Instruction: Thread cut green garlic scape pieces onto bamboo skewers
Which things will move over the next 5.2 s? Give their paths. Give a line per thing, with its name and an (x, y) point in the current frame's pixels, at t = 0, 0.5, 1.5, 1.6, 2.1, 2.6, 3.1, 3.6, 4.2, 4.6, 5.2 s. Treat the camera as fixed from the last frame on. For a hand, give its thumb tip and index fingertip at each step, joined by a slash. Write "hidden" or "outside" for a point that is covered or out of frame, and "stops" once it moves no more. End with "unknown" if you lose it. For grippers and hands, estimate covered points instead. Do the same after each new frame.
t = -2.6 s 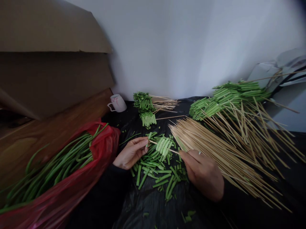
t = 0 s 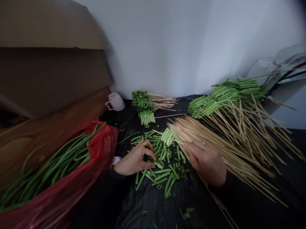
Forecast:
bamboo skewers loaded with scape pieces: (175, 140) (172, 143) (171, 146) (171, 147) (169, 147) (169, 149) (168, 149) (176, 139) (175, 140) (171, 145) (170, 147)
cut garlic scape piece: (157, 165) (143, 136) (146, 136) (146, 136) (146, 136) (147, 137) (154, 142) hidden hidden hidden hidden
cut garlic scape piece: hidden hidden hidden hidden hidden hidden hidden (160, 165) (145, 135) stops
left hand: (157, 166)/(158, 161) (145, 136)/(146, 133) (146, 138)/(147, 135) (147, 138)/(147, 136) (147, 138)/(147, 136) (148, 139)/(149, 140) (155, 142)/(153, 143) (161, 166)/(161, 163) (147, 138)/(146, 135) stops
right hand: (189, 148)/(182, 145) (188, 151)/(180, 147) (186, 154)/(178, 150) (185, 154)/(178, 150) (184, 155)/(177, 151) (184, 156)/(177, 153) (183, 156)/(176, 151) (190, 147)/(183, 144) (190, 149)/(182, 145) (186, 153)/(178, 148) (185, 154)/(178, 149)

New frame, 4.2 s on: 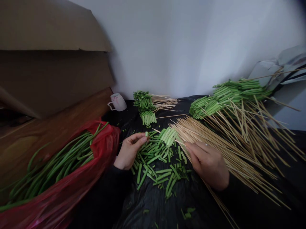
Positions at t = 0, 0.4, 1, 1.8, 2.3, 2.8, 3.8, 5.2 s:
bamboo skewers loaded with scape pieces: (176, 140) (172, 145) (171, 147) (171, 147) (171, 148) (171, 149) (170, 150) (173, 144)
right hand: (191, 150)/(183, 145) (187, 153)/(179, 148) (186, 155)/(179, 150) (187, 154)/(179, 150) (186, 156)/(179, 151) (187, 156)/(179, 152) (186, 158)/(178, 153) (189, 152)/(181, 148)

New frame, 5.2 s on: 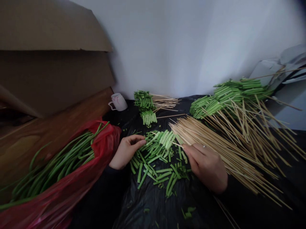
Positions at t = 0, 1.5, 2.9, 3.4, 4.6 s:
bamboo skewers loaded with scape pieces: (174, 143) (171, 149) (170, 151) (170, 151) (175, 145)
cut garlic scape piece: (146, 139) (148, 139) (148, 140) (150, 145) hidden
left hand: (148, 142)/(147, 139) (148, 140)/(148, 137) (149, 140)/(147, 138) (152, 143)/(151, 141) (141, 173)/(139, 175)
right hand: (189, 151)/(181, 147) (187, 156)/(179, 153) (184, 158)/(177, 153) (185, 157)/(177, 153) (188, 152)/(182, 148)

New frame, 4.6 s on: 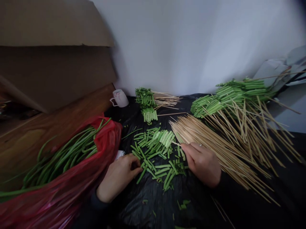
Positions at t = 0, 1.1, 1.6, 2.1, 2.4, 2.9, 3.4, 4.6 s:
bamboo skewers loaded with scape pieces: (174, 142) (174, 143) (176, 143) (176, 143) (176, 143) (175, 144) (175, 143) (166, 127)
left hand: (141, 168)/(139, 169) (152, 127)/(153, 128) (152, 127)/(154, 128) (152, 127)/(152, 128) (153, 128)/(153, 128) (155, 129)/(155, 129) (155, 130)/(155, 130) (148, 126)/(146, 127)
right hand: (187, 150)/(180, 146) (186, 150)/(180, 143) (185, 150)/(181, 144) (186, 150)/(181, 144) (186, 150)/(181, 144) (186, 150)/(181, 144) (187, 149)/(181, 143) (189, 141)/(187, 130)

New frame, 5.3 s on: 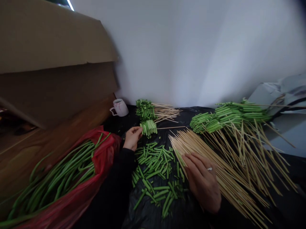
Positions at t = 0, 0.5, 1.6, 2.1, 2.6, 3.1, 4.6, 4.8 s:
pair of bamboo skewers: hidden hidden (198, 152) (196, 151) (188, 154) (186, 157) (177, 158) (177, 158)
left hand: (145, 128)/(141, 129) (152, 135)/(151, 134) (155, 147)/(155, 147) (155, 147)/(155, 143) (156, 146)/(156, 146) (161, 153)/(158, 154) (160, 151)/(162, 147) (161, 151)/(162, 147)
right hand: (189, 168)/(182, 157) (191, 166)/(183, 158) (203, 161)/(203, 167) (205, 159)/(201, 162) (203, 162)/(196, 161) (196, 166)/(188, 160) (191, 169)/(179, 156) (191, 169)/(179, 156)

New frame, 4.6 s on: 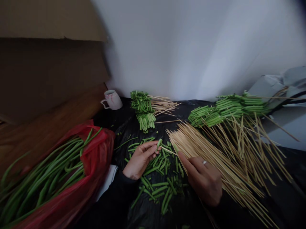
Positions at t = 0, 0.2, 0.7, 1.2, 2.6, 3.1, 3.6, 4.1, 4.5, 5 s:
pair of bamboo skewers: (177, 155) (177, 155) (177, 155) (177, 155) (179, 159) (179, 159) (178, 160) (178, 161) (176, 163) (179, 157)
cut garlic scape piece: (159, 144) (159, 144) (159, 144) (160, 144) (161, 146) (161, 146) (162, 147) (163, 148) (171, 157) (173, 154)
left hand: (159, 147)/(160, 143) (159, 148)/(160, 143) (159, 147)/(160, 143) (159, 147)/(160, 143) (161, 150)/(161, 148) (161, 150)/(161, 148) (162, 151)/(162, 149) (164, 152)/(164, 152) (171, 159)/(170, 159) (158, 146)/(159, 147)
right hand: (192, 165)/(180, 152) (191, 165)/(180, 153) (189, 165)/(178, 154) (191, 166)/(179, 153) (190, 167)/(180, 157) (189, 167)/(181, 158) (188, 167)/(180, 159) (188, 169)/(179, 161) (185, 170)/(177, 162) (186, 165)/(179, 157)

